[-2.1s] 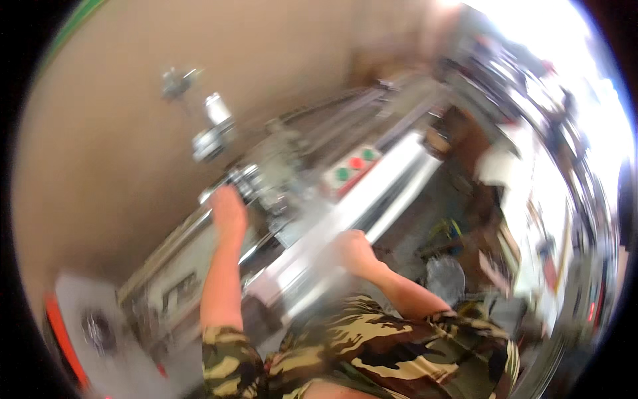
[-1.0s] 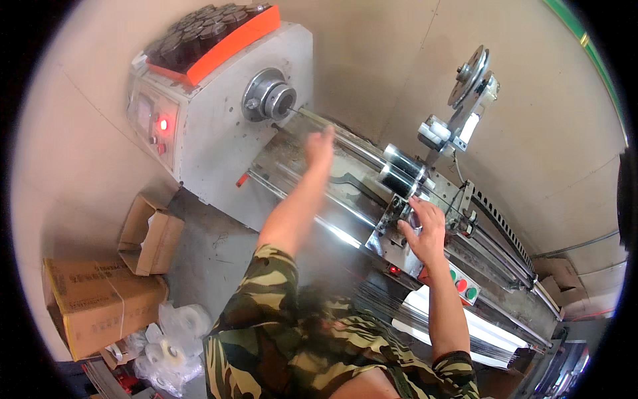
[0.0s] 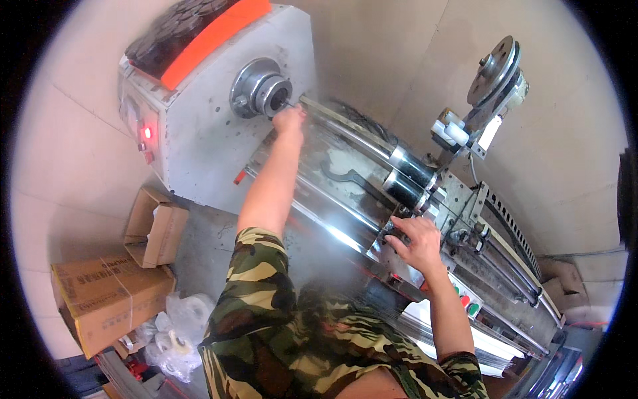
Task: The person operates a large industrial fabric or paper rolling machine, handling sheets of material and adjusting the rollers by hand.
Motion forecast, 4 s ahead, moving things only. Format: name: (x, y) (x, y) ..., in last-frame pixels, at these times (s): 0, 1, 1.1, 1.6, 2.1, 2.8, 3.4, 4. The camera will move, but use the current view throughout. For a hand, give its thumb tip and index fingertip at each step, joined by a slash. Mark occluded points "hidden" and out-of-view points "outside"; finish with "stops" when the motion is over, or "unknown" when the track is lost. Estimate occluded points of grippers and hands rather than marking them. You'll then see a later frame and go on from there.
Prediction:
thin dark rod: (399, 175) (443, 213) (443, 210) (457, 218) (457, 218) (453, 212) stops
left hand: (298, 104)/(300, 109) (389, 198)/(397, 190) (385, 191)/(393, 183) (384, 183)/(404, 172) (398, 180)/(405, 177) (363, 171)/(398, 143) (363, 151)/(380, 131) (365, 152)/(380, 132)
right hand: (392, 238)/(396, 221) (387, 233)/(389, 227) (383, 228)/(385, 220) (425, 307)/(444, 291) (429, 222)/(452, 209) (423, 194)/(442, 195) stops

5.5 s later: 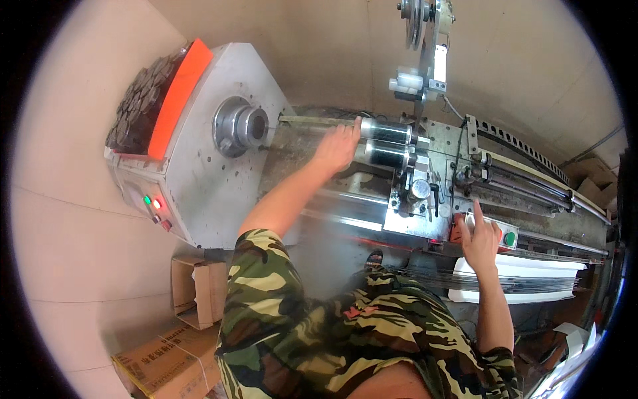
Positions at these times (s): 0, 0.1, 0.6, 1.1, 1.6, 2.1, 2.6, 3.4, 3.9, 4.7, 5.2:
thin dark rod: (424, 149) (428, 150) (434, 152) (433, 152) (432, 152) (427, 152) (421, 151) (420, 150) (412, 148) (399, 147) (400, 147)
left hand: (349, 142)/(356, 118) (351, 141)/(358, 119) (346, 141)/(353, 118) (345, 142)/(352, 120) (345, 142)/(354, 123) (349, 143)/(357, 123) (351, 145)/(361, 124) (360, 146)/(368, 125) (361, 147)/(368, 127) (355, 146)/(363, 126) (352, 146)/(362, 127)
right hand: (462, 224)/(477, 202) (450, 193)/(466, 170) (412, 151)/(428, 145) (412, 154)/(430, 146) (415, 155)/(429, 148) (416, 154)/(430, 147) (419, 154)/(433, 149) (424, 156)/(440, 150) (424, 155)/(442, 150) (418, 156)/(433, 146) (415, 156)/(431, 149)

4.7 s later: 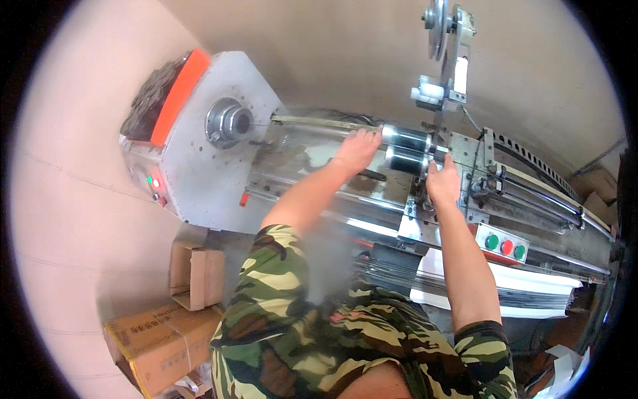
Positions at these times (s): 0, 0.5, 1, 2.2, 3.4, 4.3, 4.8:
thin dark rod: (414, 152) (415, 152) (412, 150) (402, 150) (400, 150) (391, 149) (384, 147)
left hand: (368, 148)/(378, 128) (365, 148)/(377, 128) (368, 148)/(376, 131) (370, 151)/(382, 131) (381, 152)/(391, 131) (375, 153)/(385, 136) (373, 151)/(382, 134)

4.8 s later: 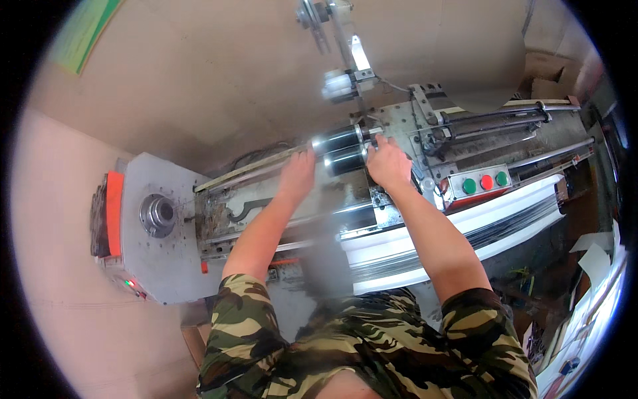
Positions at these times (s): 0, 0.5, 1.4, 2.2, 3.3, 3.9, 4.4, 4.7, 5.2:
thin dark rod: (317, 157) (310, 162) (322, 163) (292, 168) (290, 170) (289, 168) (286, 170) (283, 169) (278, 171)
left hand: (310, 166)/(310, 145) (315, 167)/(313, 143) (330, 168)/(324, 143) (315, 171)/(311, 151) (308, 170)/(307, 157) (310, 170)/(309, 150) stops
right hand: (373, 148)/(382, 138) (376, 147)/(382, 136) (392, 147)/(395, 138) (374, 159)/(371, 146) (370, 168)/(368, 150) (373, 160)/(368, 147) (373, 157)/(370, 147) (376, 164)/(371, 145) (372, 158)/(370, 147)

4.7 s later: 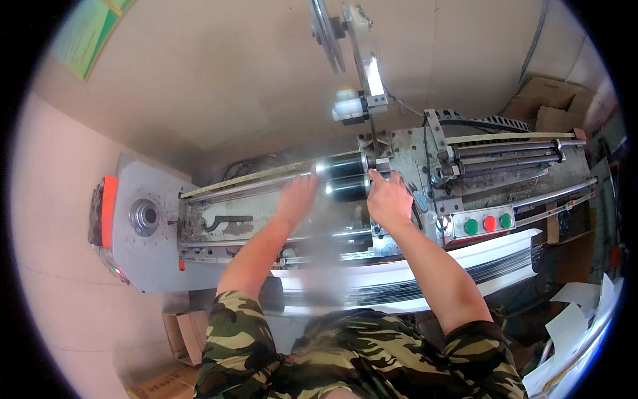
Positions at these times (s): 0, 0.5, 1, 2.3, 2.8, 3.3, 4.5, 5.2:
thin dark rod: (279, 188) (273, 188) (266, 192) (275, 194) (251, 196) (285, 215) (367, 287) (486, 282)
left hand: (310, 190)/(312, 168) (307, 191)/(311, 168) (307, 190)/(314, 167) (334, 191)/(339, 169) (326, 194)/(327, 183) (200, 227)/(200, 228) (291, 296)/(288, 293) (454, 295)/(458, 287)
right hand: (376, 192)/(374, 171) (374, 186)/(372, 173) (375, 187)/(374, 175) (401, 181)/(403, 170) (341, 183)/(332, 171) (435, 218)/(435, 207) (395, 291)/(396, 288) (512, 282)/(512, 281)

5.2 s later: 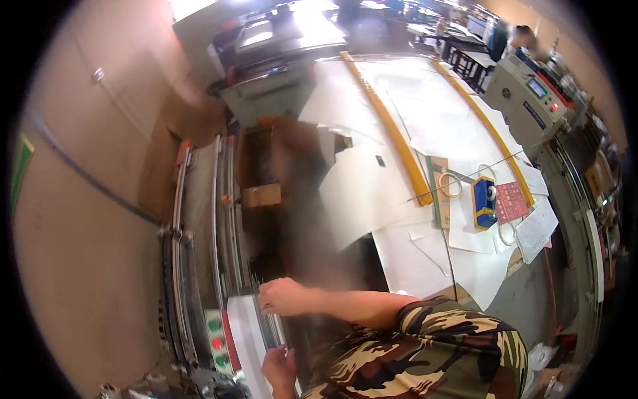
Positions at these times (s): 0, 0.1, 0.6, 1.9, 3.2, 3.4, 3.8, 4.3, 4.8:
thin dark rod: (273, 334) (273, 314) hidden hidden hidden hidden hidden hidden hidden
thin dark rod: hidden hidden hidden (310, 27) (313, 32) (305, 31) (281, 10) (206, 90) (159, 195)
left hand: (293, 354)/(285, 351) (292, 327)/(285, 322) (277, 215)/(273, 210) (261, 180)/(260, 188) (263, 140)/(262, 147) (260, 147)/(258, 153) (230, 124)/(229, 128) (197, 78)/(199, 90) (190, 261)/(198, 270)
right hand: (267, 313)/(269, 310) (267, 287)/(269, 284) (314, 224)/(318, 223) (336, 43)/(338, 43) (327, 54)/(329, 55) (315, 50)/(314, 50) (275, 19)/(275, 19) (210, 137)/(202, 138) (168, 160)/(145, 158)

